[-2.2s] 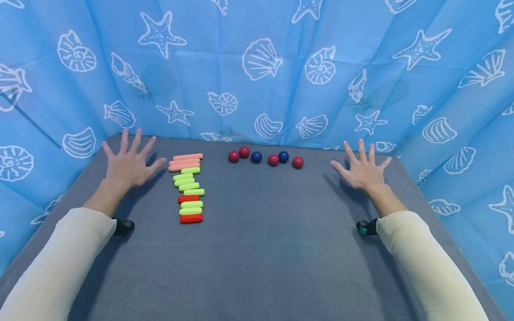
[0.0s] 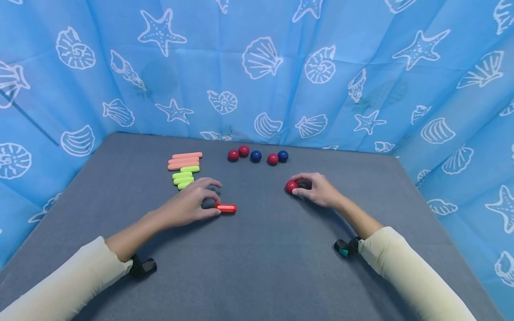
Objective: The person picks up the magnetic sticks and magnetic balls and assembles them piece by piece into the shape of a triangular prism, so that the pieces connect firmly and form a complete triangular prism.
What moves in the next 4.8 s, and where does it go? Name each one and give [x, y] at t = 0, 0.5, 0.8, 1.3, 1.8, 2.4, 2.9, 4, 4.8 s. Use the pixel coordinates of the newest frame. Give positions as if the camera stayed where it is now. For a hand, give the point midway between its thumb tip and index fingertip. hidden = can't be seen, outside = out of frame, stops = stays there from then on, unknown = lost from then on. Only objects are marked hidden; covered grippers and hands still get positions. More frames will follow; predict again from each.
red magnetic stick: [226, 209] [252, 198] [261, 198] [261, 198] [260, 198] [260, 198] [260, 198] [262, 198] [274, 198]
red magnetic ball: [292, 186] [280, 198] [278, 199] [276, 199] [277, 199] [277, 199] [277, 199] [278, 202] [283, 211]
red magnetic ball: [233, 155] [233, 155] [233, 155] [233, 155] [233, 155] [234, 156] [236, 173] [247, 194] [266, 186]
left hand: [225, 211] [252, 199] [259, 199] [244, 192] [237, 161] [239, 156] [240, 173] [251, 194] [229, 194]
right hand: [296, 187] [286, 197] [281, 199] [281, 199] [280, 199] [281, 199] [280, 198] [281, 197] [285, 204]

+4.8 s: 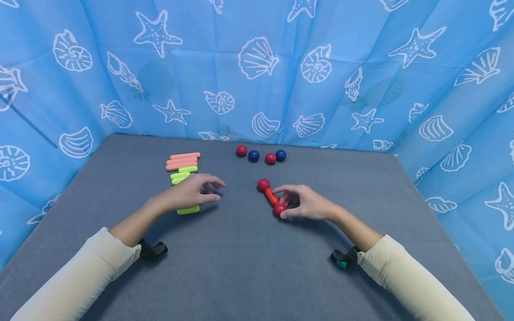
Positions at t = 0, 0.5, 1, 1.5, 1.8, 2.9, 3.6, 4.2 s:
neon green magnetic stick: [188, 210] [188, 211] [201, 209] [245, 208] [258, 210] stops
neon green magnetic stick: [192, 203] [192, 203] [192, 203] [192, 203] [192, 203] [192, 203] [198, 204] [245, 187]
left hand: [227, 194] [189, 216] [199, 213] [243, 211] [257, 212] [190, 205] [201, 205] [247, 191]

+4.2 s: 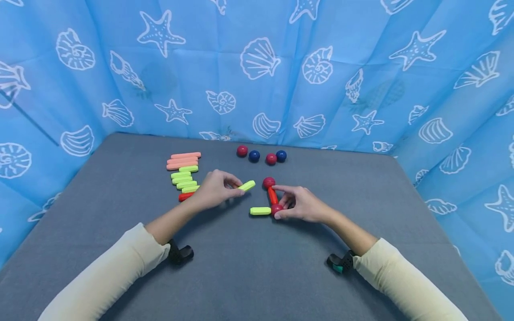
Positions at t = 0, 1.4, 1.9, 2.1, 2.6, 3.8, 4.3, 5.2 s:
neon green magnetic stick: [246, 186] [258, 191] stops
red magnetic ball: [242, 152] [242, 152] [242, 152] [243, 151] [243, 158] [244, 212] stops
left hand: [248, 191] [252, 165] [246, 146] [246, 146] [247, 153] [252, 203] [260, 195] [254, 198]
right hand: [279, 202] [279, 201] [279, 201] [279, 201] [279, 201] [279, 201] [279, 201] [270, 183]

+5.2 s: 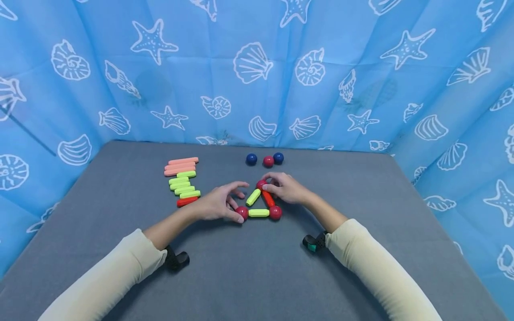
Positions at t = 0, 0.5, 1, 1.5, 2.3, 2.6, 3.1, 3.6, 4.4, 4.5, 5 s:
red magnetic stick: [187, 202] [187, 202] [187, 201] [186, 201] [241, 179] [255, 177] stops
neon green magnetic stick: [190, 194] [190, 194] [190, 194] [190, 194] [190, 194] [190, 194] [190, 194] [190, 194] [219, 195] [228, 193] [245, 203]
left hand: [251, 201] [253, 201] [231, 200] [192, 202] [249, 182] [262, 178] [251, 180] [200, 191] [227, 194] [235, 193] [251, 205]
right hand: [267, 185] [263, 184] [274, 204] stops

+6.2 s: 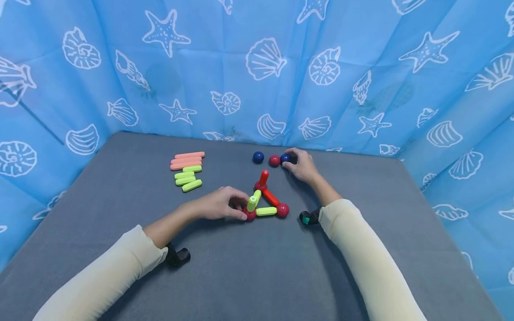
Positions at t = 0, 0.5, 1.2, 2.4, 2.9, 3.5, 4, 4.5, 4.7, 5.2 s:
blue magnetic ball: [286, 160] [275, 157] [266, 170] stops
red magnetic ball: [275, 160] [275, 160] [275, 160] [275, 160] [254, 194] [256, 198] stops
left hand: [255, 212] [254, 212] [254, 212] [253, 213] [254, 213] [256, 213] [235, 190] [184, 163] [182, 166] [193, 150]
right hand: [289, 158] [280, 157] [278, 155] [284, 157] [262, 191] [280, 205] stops

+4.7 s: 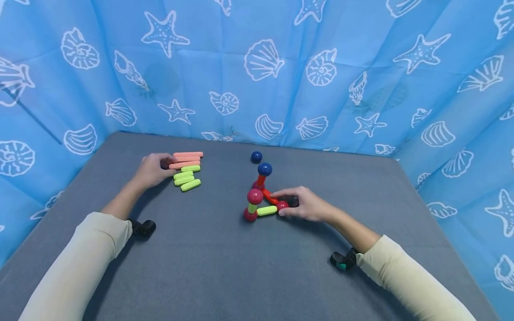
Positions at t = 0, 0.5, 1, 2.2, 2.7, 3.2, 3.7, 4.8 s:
long pink magnetic stick: [185, 164] [191, 157] [237, 178] [261, 183] stops
neon green magnetic stick: [190, 185] [190, 185] [190, 185] [190, 185] [190, 185] [192, 184] [195, 185] [251, 179]
left hand: [180, 166] [192, 150] [235, 163] [264, 176] [259, 177] [200, 180] [198, 184] [251, 166]

